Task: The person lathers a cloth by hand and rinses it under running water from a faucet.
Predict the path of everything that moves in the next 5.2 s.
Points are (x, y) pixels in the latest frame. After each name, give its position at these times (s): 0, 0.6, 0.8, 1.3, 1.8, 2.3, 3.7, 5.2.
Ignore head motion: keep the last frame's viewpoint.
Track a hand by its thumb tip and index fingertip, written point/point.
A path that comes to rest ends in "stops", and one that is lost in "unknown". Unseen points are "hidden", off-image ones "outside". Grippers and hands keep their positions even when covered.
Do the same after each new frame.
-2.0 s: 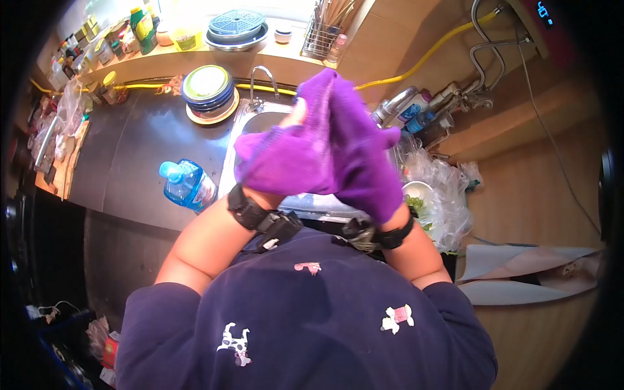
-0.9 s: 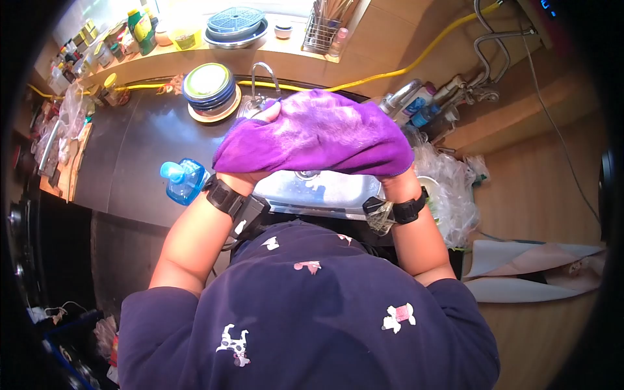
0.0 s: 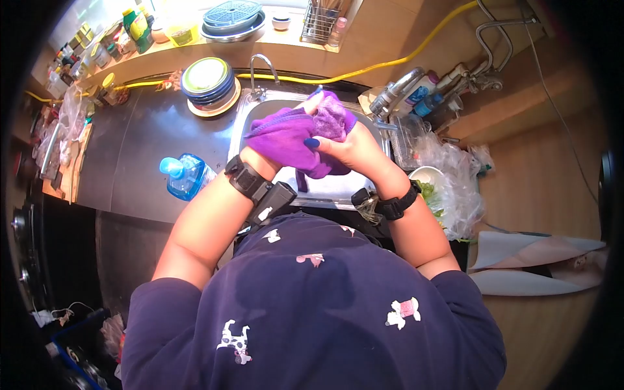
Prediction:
purple cloth: (300, 135) (315, 112) (309, 134) (305, 121) (325, 125) (316, 124) (321, 106) (370, 130)
left hand: (320, 154)/(327, 103) (289, 151)/(311, 156) (294, 98)/(322, 112) (298, 97)/(307, 100) (304, 93)/(339, 105) (325, 165)/(339, 150) (327, 97)/(345, 99) (388, 121)/(391, 124)
right hand: (313, 139)/(312, 111) (352, 92)/(336, 86) (332, 99)/(312, 106) (299, 137)/(332, 97) (343, 102)/(329, 109) (311, 135)/(307, 107) (341, 118)/(341, 98) (390, 130)/(386, 115)

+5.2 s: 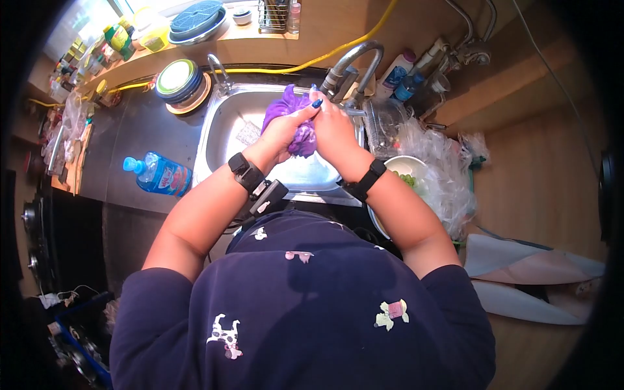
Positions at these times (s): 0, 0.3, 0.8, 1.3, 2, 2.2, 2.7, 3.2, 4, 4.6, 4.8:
purple cloth: (292, 117) (269, 112) (302, 115) (300, 109) (288, 108) (292, 108) (295, 123) (314, 119) (320, 110) (321, 112) (315, 112)
left hand: (310, 105)/(319, 108) (279, 97)/(289, 100) (301, 105)/(318, 108) (303, 139)/(316, 124) (310, 142)/(311, 137) (313, 135)/(314, 120) (315, 150)/(310, 137) (309, 133)/(309, 118) (309, 123)/(302, 99) (314, 125)/(307, 124) (305, 123)/(300, 112)
right hand: (317, 115)/(315, 98) (295, 149)/(309, 106) (322, 94)/(304, 96) (297, 119)/(294, 105) (306, 100)/(301, 99) (309, 101)/(300, 90) (288, 118)/(290, 111) (327, 86)/(317, 88) (336, 80)/(320, 85) (337, 83)/(324, 85) (330, 87)/(321, 83)

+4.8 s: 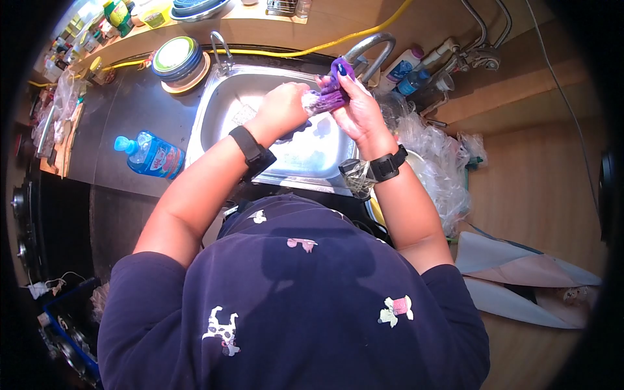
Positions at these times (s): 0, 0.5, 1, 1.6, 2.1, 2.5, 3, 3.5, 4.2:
purple cloth: (327, 97) (319, 110) (323, 104) (314, 91) (324, 91) (314, 93) (316, 103) (310, 120) (315, 115)
left hand: (314, 108)/(309, 97) (322, 132)/(314, 119) (326, 127)/(326, 106) (313, 80)/(316, 70) (326, 109)/(327, 92) (301, 83)/(303, 80) (301, 84)/(304, 80) (315, 90)/(322, 88) (308, 91)/(314, 90)
right hand: (346, 74)/(335, 69) (347, 69)/(335, 78) (352, 71)/(336, 72) (309, 102)/(311, 103) (337, 78)/(328, 81) (341, 80)/(339, 78) (356, 72)/(347, 69) (323, 91)/(320, 95) (342, 87)/(337, 92)

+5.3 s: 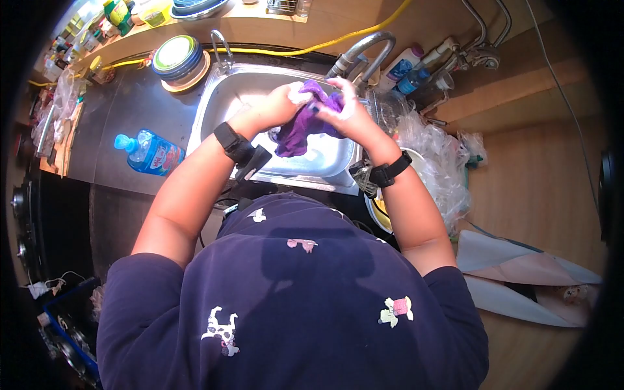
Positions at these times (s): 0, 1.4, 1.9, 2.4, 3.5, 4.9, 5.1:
purple cloth: (305, 115) (315, 106) (316, 102) (319, 94) (318, 101) stops
left hand: (316, 98)/(309, 92) (313, 93)/(321, 89) (308, 85)/(316, 89) (323, 133)/(326, 80) (326, 130)/(322, 86) (327, 126)/(331, 115) (328, 121)/(331, 112)
right hand: (319, 110)/(327, 87) (311, 132)/(308, 114) (312, 129)/(312, 107) (310, 131)/(315, 99) (317, 114)/(323, 87) (300, 123)/(303, 85) (302, 122)/(305, 83)

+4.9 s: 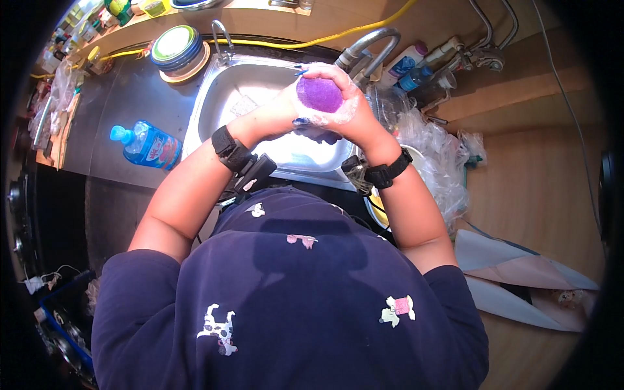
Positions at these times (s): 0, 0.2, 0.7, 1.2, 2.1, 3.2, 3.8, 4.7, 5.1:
purple cloth: (319, 96) (319, 94) (322, 93) (321, 91) (316, 101) (320, 87) (323, 82) (320, 90) (319, 84)
left hand: (332, 121)/(335, 110) (332, 117)/(336, 107) (331, 106)/(338, 88) (325, 114)/(335, 91) (316, 113)/(325, 91) (325, 125)/(332, 100) (326, 102)/(332, 88) (318, 101)/(321, 84) (314, 102)/(310, 73)
right hand: (304, 117)/(308, 78) (305, 116)/(310, 76) (307, 113)/(317, 74) (304, 101)/(316, 76) (316, 87)/(316, 74) (300, 113)/(313, 64) (298, 98)/(310, 70) (327, 77)/(318, 73) (347, 65)/(331, 62)

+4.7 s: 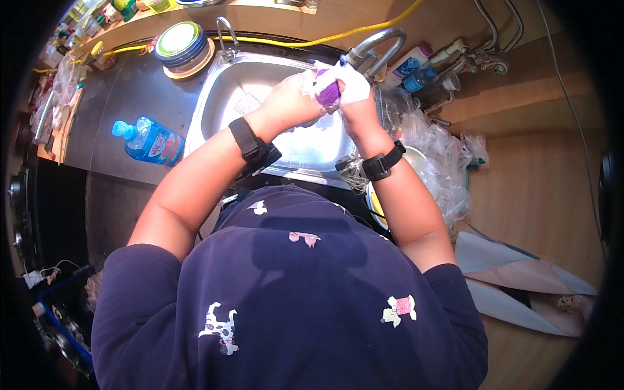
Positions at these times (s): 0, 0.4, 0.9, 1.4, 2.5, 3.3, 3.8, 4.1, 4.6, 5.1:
purple cloth: (326, 89) (325, 83) (320, 78) (317, 96) (318, 93) (322, 90) (321, 88) (321, 82) (320, 83) (324, 72)
left hand: (323, 101)/(327, 83) (320, 101)/(316, 71) (308, 96)/(311, 95) (316, 113)/(319, 97) (314, 104)/(316, 89) (303, 90)/(312, 82) (299, 88)/(309, 82) (301, 90)/(312, 77) (300, 88)/(310, 78) (317, 87)/(316, 84)
right hand: (333, 76)/(324, 72) (353, 65)/(337, 61) (348, 78)/(340, 53) (327, 104)/(311, 73) (321, 99)/(321, 92) (317, 110)/(321, 84) (316, 105)/(317, 91) (316, 102)/(315, 88) (332, 97)/(319, 78) (345, 85)/(333, 65)

